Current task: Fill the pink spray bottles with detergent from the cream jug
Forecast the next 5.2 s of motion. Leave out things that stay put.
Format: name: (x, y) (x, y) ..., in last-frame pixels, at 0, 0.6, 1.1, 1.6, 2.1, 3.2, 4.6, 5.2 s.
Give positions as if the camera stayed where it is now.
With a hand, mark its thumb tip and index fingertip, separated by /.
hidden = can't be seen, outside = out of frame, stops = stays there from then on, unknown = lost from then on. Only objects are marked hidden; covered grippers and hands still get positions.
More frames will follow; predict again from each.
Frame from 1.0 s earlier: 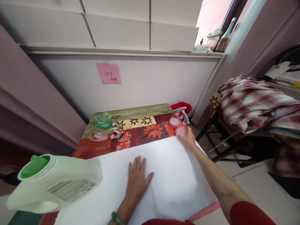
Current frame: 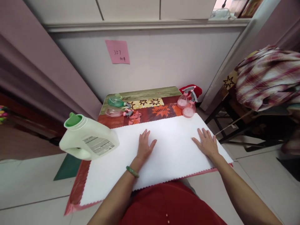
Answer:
pink spray bottle: (114, 112) (114, 112) (114, 112) (111, 114) (114, 115) (141, 152) (146, 156) (129, 145)
grey and pink spray head: (128, 113) (128, 113) (128, 113) (129, 114) (132, 105) (163, 129) (172, 129) (190, 124)
left hand: (154, 140)/(150, 132) (144, 155)/(138, 144) (139, 126)/(135, 120) (128, 112)/(125, 108) (133, 109)/(130, 106) (143, 156)/(139, 157) (137, 157)/(143, 149) (126, 151)/(131, 144)
right hand: (194, 138)/(199, 129) (196, 139)/(199, 135) (158, 127)/(159, 125) (155, 126)/(154, 126) (155, 124)/(154, 124) (156, 127)/(156, 139) (168, 126)/(166, 139) (191, 127)/(191, 125)

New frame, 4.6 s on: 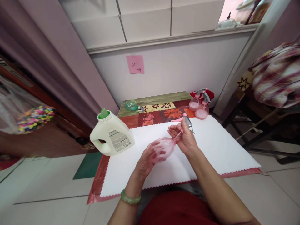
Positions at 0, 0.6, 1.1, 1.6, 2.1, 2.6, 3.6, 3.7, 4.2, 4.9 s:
pink spray bottle: (162, 149) (145, 139) (152, 128) (158, 128) (159, 128) (164, 125) stops
grey and pink spray head: (187, 122) (204, 123) (204, 128) stops
cream detergent jug: (112, 134) (112, 134) (112, 134) (112, 134) (112, 134) (112, 134) (114, 136) (114, 136) (117, 133) (121, 136)
left hand: (154, 147)/(158, 143) (144, 142)/(147, 139) (158, 134)/(148, 126) (164, 135)/(152, 124) (162, 134)/(150, 122) (161, 133)/(151, 124) (102, 141)/(98, 142) (102, 139)/(100, 140) (100, 134)/(99, 134) (111, 141)/(109, 139)
right hand: (184, 117)/(182, 131) (206, 126)/(206, 124) (206, 132)/(206, 127) (175, 125)/(176, 121) (158, 133)/(163, 123) (163, 129)/(168, 120) (175, 126)/(179, 118) stops

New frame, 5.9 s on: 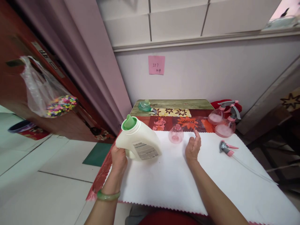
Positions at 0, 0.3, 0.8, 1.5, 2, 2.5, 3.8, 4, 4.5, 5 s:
cream detergent jug: (138, 140) (139, 139) (135, 141) (137, 144) (135, 144) (132, 141) (138, 131) (138, 131) (138, 129) (138, 128)
left hand: (130, 140)/(127, 138) (130, 139)/(127, 136) (122, 143)/(120, 141) (122, 145)/(108, 133) (130, 164)/(126, 152) (122, 157)/(119, 148) (132, 146)/(123, 134) (132, 145)/(122, 133) (132, 143)/(121, 132) (130, 142)/(121, 130)
right hand: (193, 138)/(195, 131) (193, 138)/(195, 130) (164, 143)/(170, 125) (146, 154)/(146, 141) (152, 146)/(147, 139) (155, 144)/(151, 134) (167, 131)/(163, 131) stops

